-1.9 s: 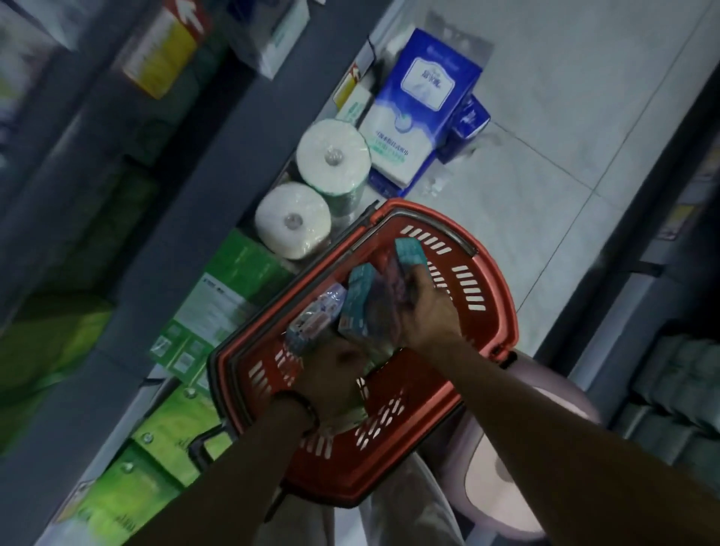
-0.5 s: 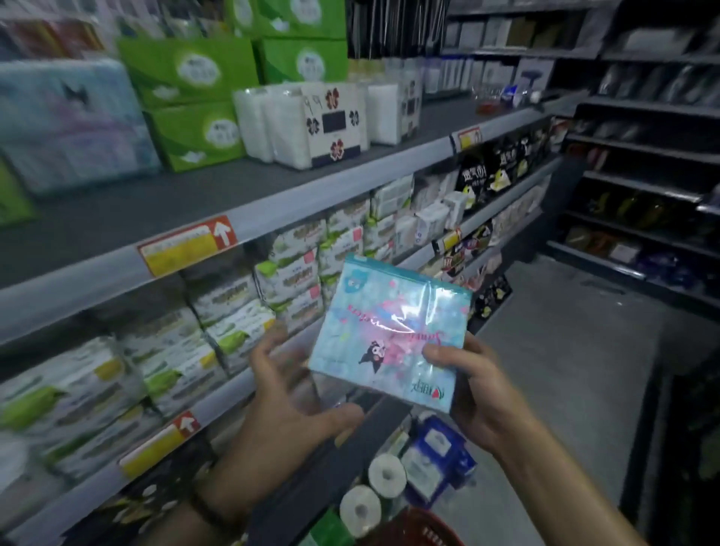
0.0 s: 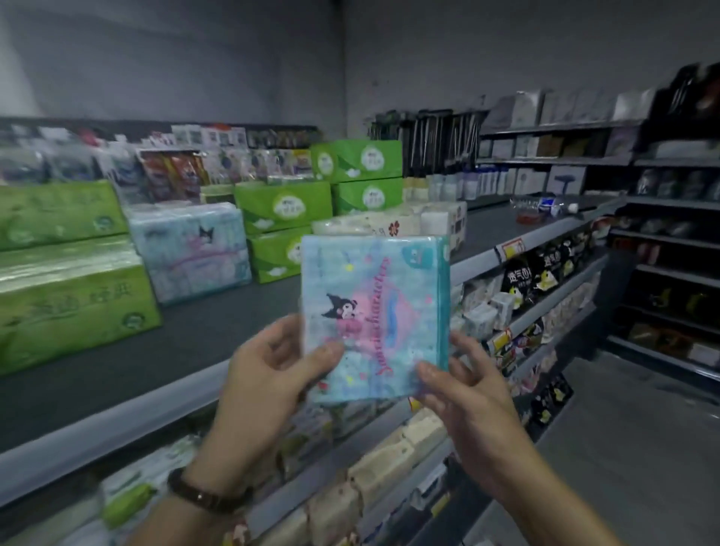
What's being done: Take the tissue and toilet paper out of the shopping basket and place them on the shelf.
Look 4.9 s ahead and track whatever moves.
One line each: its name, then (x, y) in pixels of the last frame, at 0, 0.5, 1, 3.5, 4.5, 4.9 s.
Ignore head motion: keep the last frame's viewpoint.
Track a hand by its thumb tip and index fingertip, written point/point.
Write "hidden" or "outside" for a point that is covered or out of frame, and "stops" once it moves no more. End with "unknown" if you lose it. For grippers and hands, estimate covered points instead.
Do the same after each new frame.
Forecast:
blue and pink cartoon tissue pack: (375, 317) (246, 237) (208, 255) hidden (197, 258) (197, 258)
blue and pink cartoon tissue pack: hidden hidden hidden outside (466, 482) (433, 426)
left hand: (345, 354)/(332, 322) (220, 212)/(219, 175) (187, 228)/(174, 205) outside (437, 523)/(426, 481) (440, 478)/(417, 439)
right hand: (410, 373)/(430, 330) (254, 228)/(268, 189) (205, 252)/(230, 213) outside (502, 479)/(464, 473) (440, 485)/(442, 432)

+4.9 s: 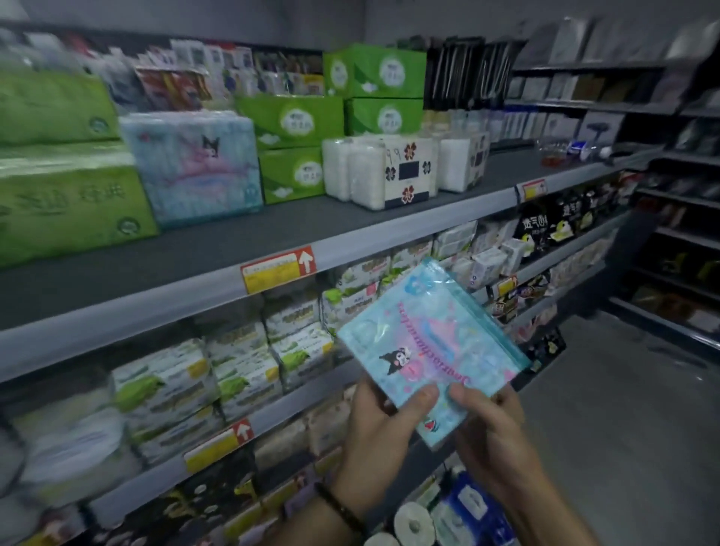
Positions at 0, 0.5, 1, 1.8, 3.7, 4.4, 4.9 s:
blue and pink cartoon tissue pack: (433, 349) (351, 205) (229, 150) (214, 170) hidden (209, 183) (209, 183)
long light green tissue pack: hidden hidden hidden hidden outside (367, 496) (151, 377)
left hand: (436, 390)/(416, 357) (322, 219)/(302, 161) (204, 112)/(185, 76) (192, 153)/(137, 93) outside (335, 478)/(346, 445) (70, 372)/(106, 337)
right hand: (436, 397)/(441, 355) (385, 225)/(418, 139) (255, 157)/(261, 122) (241, 173)/(255, 141) outside (397, 472)/(372, 435) (236, 317)/(194, 294)

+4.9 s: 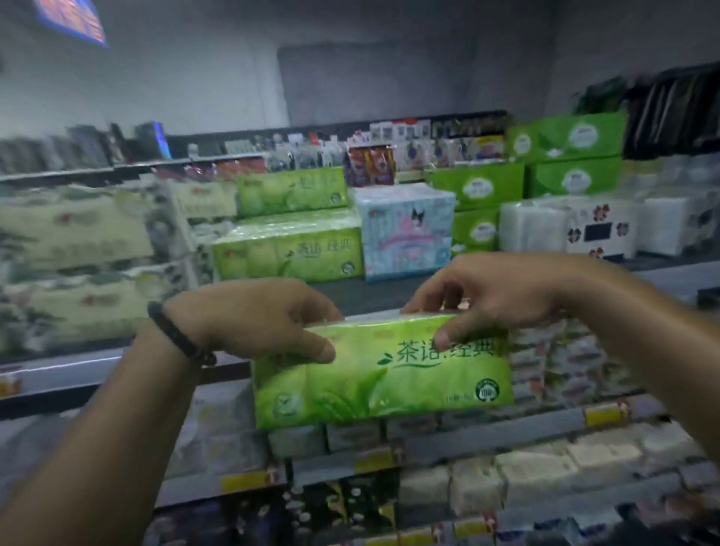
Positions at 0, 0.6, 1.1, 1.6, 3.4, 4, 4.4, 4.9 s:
blue and pink cartoon tissue pack: hidden hidden hidden hidden outside outside outside (594, 478)
long light green tissue pack: (382, 369) (283, 248) (286, 252) (282, 263) hidden hidden hidden (273, 268)
left hand: (337, 354)/(350, 339) (234, 237)/(241, 230) (238, 240)/(247, 233) (256, 278)/(266, 232) outside outside outside (538, 483)/(526, 465)
right hand: (430, 343)/(401, 321) (309, 235)/(295, 212) (324, 227)/(301, 212) (326, 239)/(305, 231) outside outside outside (627, 475)/(617, 449)

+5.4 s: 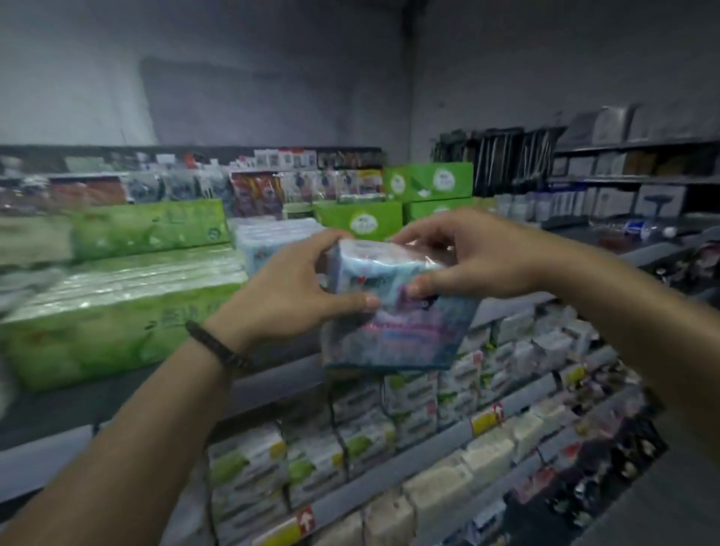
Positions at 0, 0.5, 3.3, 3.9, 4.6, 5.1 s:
blue and pink cartoon tissue pack: (396, 306) (299, 270) hidden hidden (291, 301) (291, 301)
long light green tissue pack: hidden hidden outside outside outside (107, 358)
left hand: (381, 301)/(363, 241) (293, 258)/(258, 228) outside outside outside/(314, 514) (69, 332)/(80, 288)
right hand: (399, 289)/(386, 249) (320, 239)/(344, 218) outside outside (401, 528)/(380, 472) (189, 308)/(177, 272)

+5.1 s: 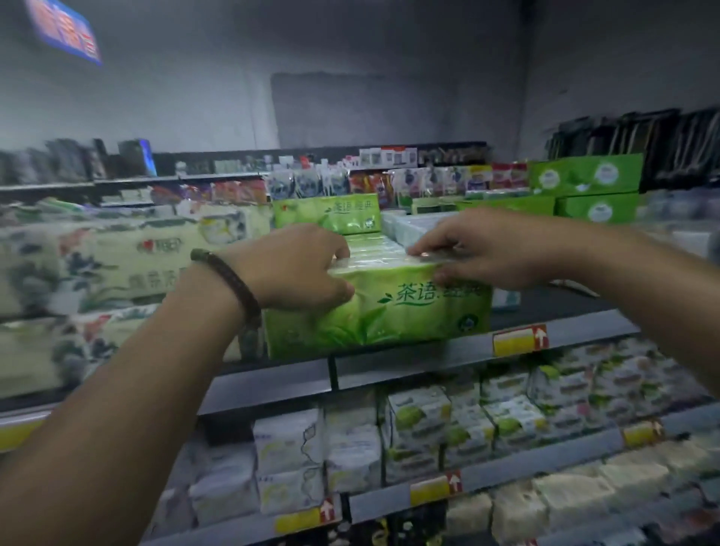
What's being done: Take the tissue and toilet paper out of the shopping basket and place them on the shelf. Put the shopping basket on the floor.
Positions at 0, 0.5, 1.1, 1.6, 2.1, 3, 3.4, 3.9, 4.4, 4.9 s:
long light green tissue pack: (379, 306) (352, 298) (347, 315) hidden hidden hidden hidden hidden hidden hidden
left hand: (358, 284)/(349, 255) (326, 285)/(328, 258) (404, 364)/(411, 355) outside outside outside outside outside unknown
right hand: (427, 276)/(407, 248) (408, 267)/(374, 254) (458, 325)/(458, 320) outside outside outside outside outside outside outside

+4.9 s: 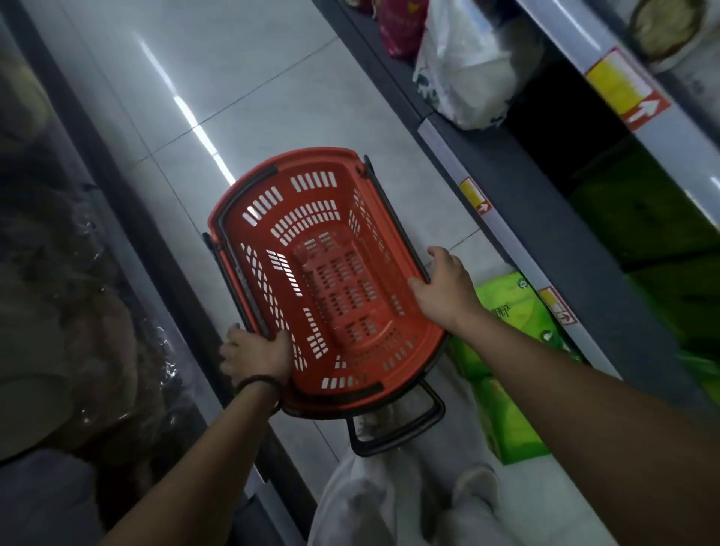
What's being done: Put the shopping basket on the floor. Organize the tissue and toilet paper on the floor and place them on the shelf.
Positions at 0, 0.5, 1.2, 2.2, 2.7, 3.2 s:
red shopping basket: (326, 281) (306, 268) (306, 268) (306, 268) hidden hidden
left hand: (291, 327)/(246, 329) (512, 408)/(490, 387) outside outside outside outside
right hand: (410, 279)/(432, 252) (531, 386)/(538, 356) outside outside outside outside

